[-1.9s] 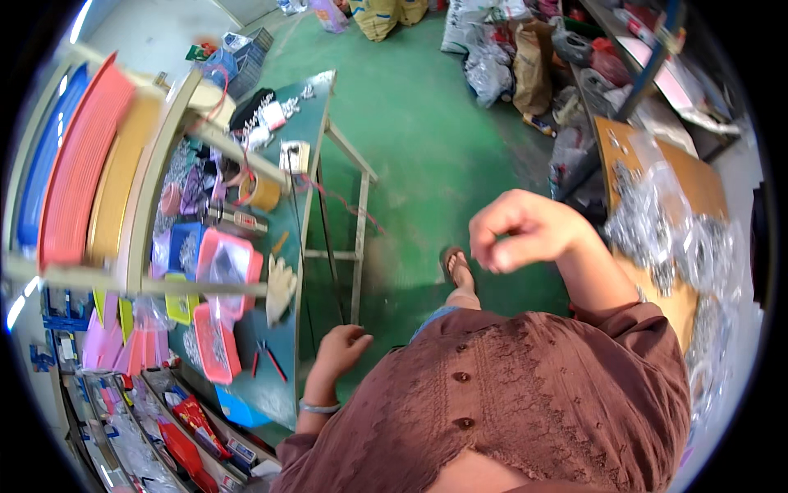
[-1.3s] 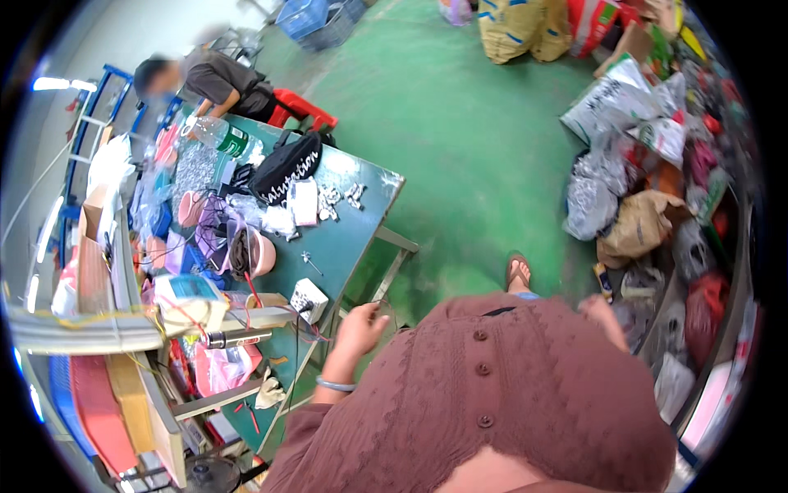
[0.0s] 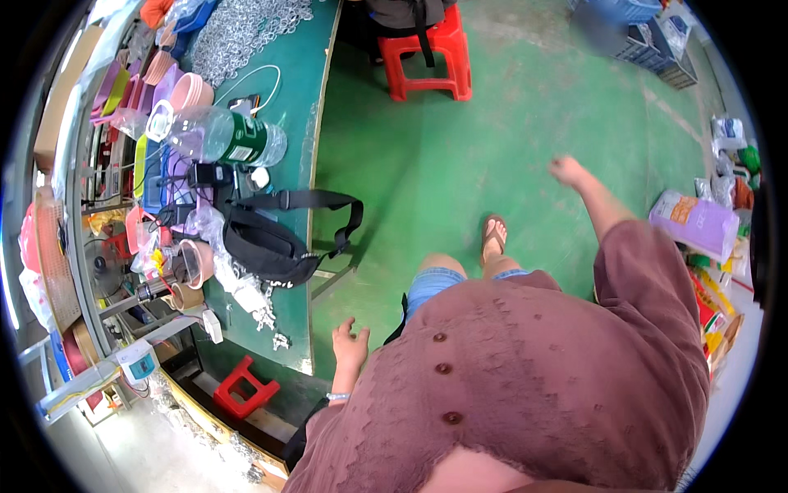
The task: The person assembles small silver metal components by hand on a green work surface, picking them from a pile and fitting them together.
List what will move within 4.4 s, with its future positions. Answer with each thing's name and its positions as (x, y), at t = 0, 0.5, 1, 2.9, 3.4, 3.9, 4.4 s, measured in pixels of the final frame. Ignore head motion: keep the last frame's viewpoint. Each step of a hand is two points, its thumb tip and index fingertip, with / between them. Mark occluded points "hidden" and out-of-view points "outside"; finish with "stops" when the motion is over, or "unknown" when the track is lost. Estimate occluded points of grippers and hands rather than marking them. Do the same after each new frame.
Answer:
flat metal strip: (347, 326) (367, 323) hidden hidden hidden hidden hidden
small silver metal link: hidden hidden hidden (287, 121) (305, 134) hidden hidden
left hand: (365, 326)/(352, 318) (376, 311)/(369, 312) (489, 229)/(474, 237) unknown
right hand: (554, 176)/(560, 174) (443, 154)/(445, 153) (431, 81)/(429, 77) (292, 115)/(292, 119) (310, 130)/(304, 134) (311, 134)/(310, 134) (326, 178)/(326, 178)

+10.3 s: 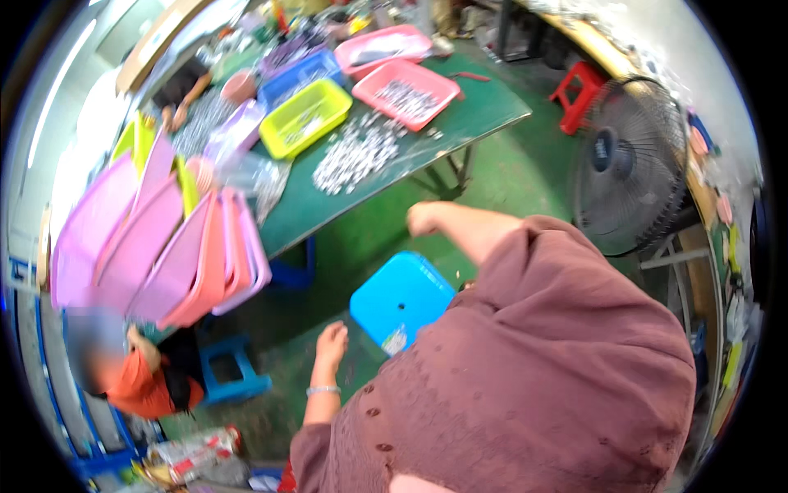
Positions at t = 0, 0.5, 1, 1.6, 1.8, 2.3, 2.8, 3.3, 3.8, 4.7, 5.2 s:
small silver metal link: hidden hidden hidden (351, 194) (352, 192) (335, 203) (336, 202) (384, 104) hidden hidden hidden
small silver metal link: hidden hidden hidden hidden hidden hidden hidden hidden (371, 133) (347, 166) (349, 167)
bunch of silver metal links: hidden hidden (325, 231) (327, 225) (328, 223) (330, 219) (330, 219) (325, 208) (334, 191) (341, 181) (342, 183)
left hand: (344, 329)/(344, 324) (348, 255)/(349, 254) (319, 230)/(324, 223) (326, 223)/(330, 221) (334, 216)/(338, 213) (330, 202)/(336, 206) (330, 203)/(336, 207) (324, 196)/(331, 193) (334, 178)/(342, 177) (340, 165)/(345, 170) (342, 165)/(347, 171)
right hand: (424, 235)/(428, 233) (371, 188)/(367, 186) (333, 219)/(319, 210) (358, 200)/(354, 190) (353, 197)/(351, 189) (338, 202)/(334, 199) (339, 204)/(335, 200) (386, 112)/(384, 102) (373, 135)/(370, 130) (352, 169)/(346, 162) (352, 171)/(348, 165)

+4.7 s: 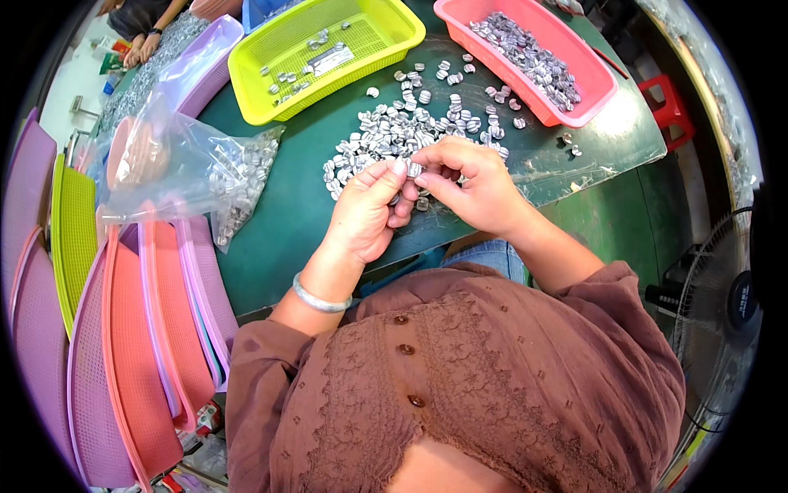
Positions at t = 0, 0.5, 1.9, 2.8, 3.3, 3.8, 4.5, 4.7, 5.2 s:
bunch of silver metal links: (394, 200) (396, 202) (386, 211) (403, 224) (404, 224) (398, 225) (400, 234) stops
left hand: (399, 161)/(407, 176) (402, 163)/(410, 178) (386, 191)/(393, 182) (401, 199)/(413, 191) (405, 195)/(417, 191) (401, 202)/(410, 192) (402, 198)/(414, 203) (400, 195)/(413, 205) (400, 196)/(413, 193)
right hand: (425, 179)/(414, 161) (424, 182)/(415, 166) (433, 209)/(427, 201) (419, 213)/(427, 197) (429, 204)/(432, 193) (452, 185)/(449, 171) (423, 214)/(421, 200) (423, 208)/(417, 193) (418, 205)/(415, 188)

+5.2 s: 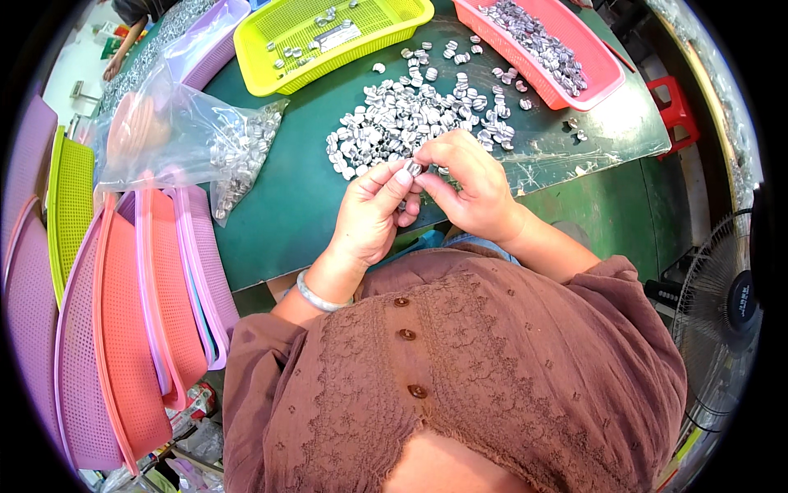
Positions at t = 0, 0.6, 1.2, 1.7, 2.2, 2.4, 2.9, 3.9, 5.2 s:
small silver metal link: hidden hidden hidden hidden hidden (445, 167) (443, 168) (424, 178) (418, 182)
right hand: (423, 178)/(420, 159) (430, 181)/(428, 158) (427, 179)/(428, 168) (423, 181)/(424, 170) (443, 169)/(441, 156) (462, 158)/(459, 151) (451, 174)/(448, 161) (431, 188)/(425, 148) (439, 180)/(439, 169)

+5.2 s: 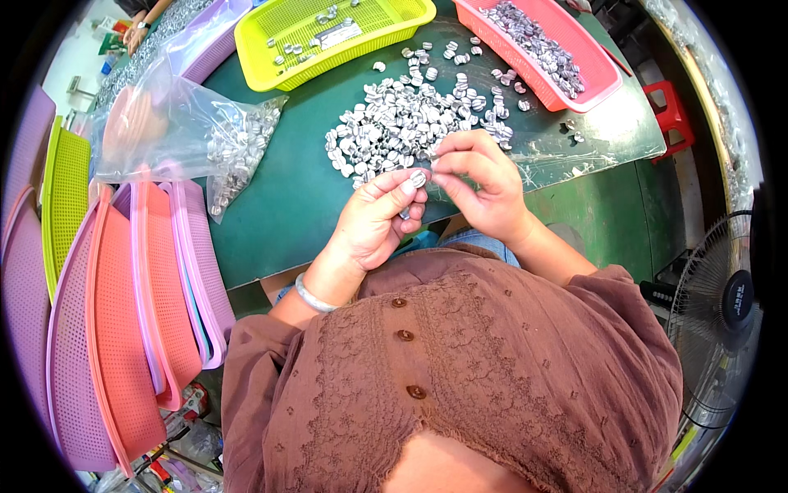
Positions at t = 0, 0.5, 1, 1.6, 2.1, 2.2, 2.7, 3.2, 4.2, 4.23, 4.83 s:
small silver metal link: hidden hidden (418, 174) (418, 176) (419, 175) (420, 176) (421, 177) (421, 176) (522, 62) (541, 56) hidden
right hand: (438, 178)/(438, 167) (443, 162)/(442, 153) (432, 176)/(429, 166) (428, 185)/(428, 167) (428, 185)/(426, 168) (427, 184)/(426, 165) (430, 184)/(424, 166) (431, 184)/(425, 165) (525, 75)/(530, 54) (531, 68)/(536, 48) (431, 164)/(424, 151)

